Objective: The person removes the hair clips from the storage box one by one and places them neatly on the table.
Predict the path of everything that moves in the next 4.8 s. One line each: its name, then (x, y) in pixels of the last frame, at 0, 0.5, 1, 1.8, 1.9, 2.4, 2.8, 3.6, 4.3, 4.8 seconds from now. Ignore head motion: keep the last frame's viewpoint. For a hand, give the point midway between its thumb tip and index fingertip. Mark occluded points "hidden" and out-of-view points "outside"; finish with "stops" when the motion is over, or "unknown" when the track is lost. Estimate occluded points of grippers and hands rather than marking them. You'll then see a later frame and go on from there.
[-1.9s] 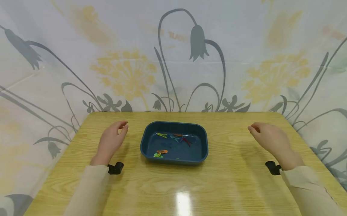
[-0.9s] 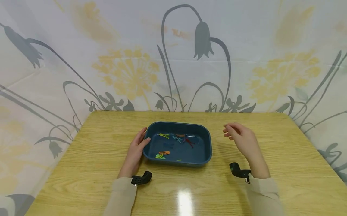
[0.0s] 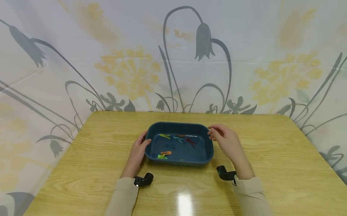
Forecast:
yellow hair clip: (182, 160) hidden hidden hidden hidden hidden hidden (174, 156) (173, 149) (180, 143)
right hand: (210, 128) (197, 132) (181, 141) (171, 155) (172, 155) (175, 157) (174, 158) (175, 152) (177, 148) (184, 142)

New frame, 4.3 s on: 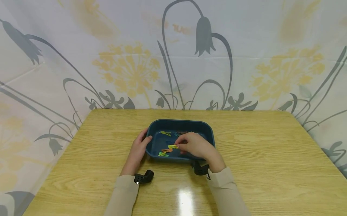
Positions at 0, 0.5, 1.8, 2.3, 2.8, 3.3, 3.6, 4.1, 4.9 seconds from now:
yellow hair clip: (173, 146) (180, 141) (204, 131) (212, 128) (218, 130) (224, 135) (225, 137) stops
right hand: (178, 146) (184, 139) (207, 130) (216, 128) (221, 130) (229, 134) (229, 135) stops

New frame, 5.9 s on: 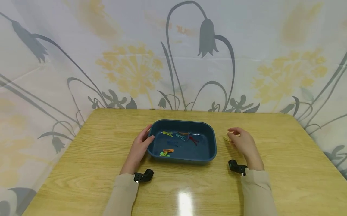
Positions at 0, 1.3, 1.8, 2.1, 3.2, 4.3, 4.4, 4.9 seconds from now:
right hand: (229, 130) (193, 129) (185, 132) (179, 137) (164, 148) (168, 154) (168, 154) (172, 148)

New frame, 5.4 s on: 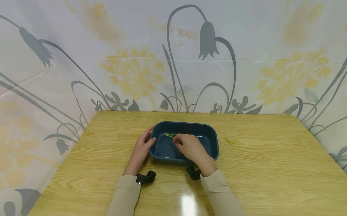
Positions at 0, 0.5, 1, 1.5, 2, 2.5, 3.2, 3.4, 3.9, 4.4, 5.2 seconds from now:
orange hair clip: hidden hidden hidden hidden (193, 136) (204, 132) (217, 129) (219, 129) (223, 134) (222, 140) (222, 143)
right hand: (175, 143) (174, 145) (180, 144) (186, 142) (195, 137) (206, 132) (216, 128) (219, 128) (224, 135) (224, 140) (223, 144)

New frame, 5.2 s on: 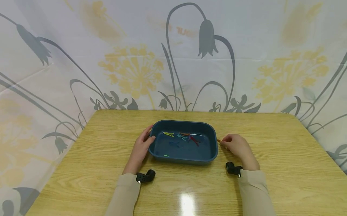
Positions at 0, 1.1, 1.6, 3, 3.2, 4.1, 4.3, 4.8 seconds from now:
right hand: (222, 142) (222, 136) (220, 129) (201, 131) (197, 132) (180, 143) (178, 144) (173, 149)

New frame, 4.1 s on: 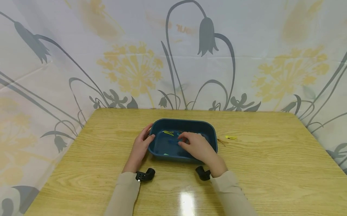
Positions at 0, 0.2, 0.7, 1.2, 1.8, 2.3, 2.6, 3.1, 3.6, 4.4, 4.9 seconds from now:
mint green hair clip: (166, 155) (166, 155) (166, 155) (166, 155) hidden hidden hidden (165, 154) (169, 147) (175, 142) (178, 140)
right hand: (179, 142) (177, 143) (173, 148) (170, 147) (167, 150) (166, 153) (166, 154) (167, 151) (171, 147) (175, 141) (178, 140)

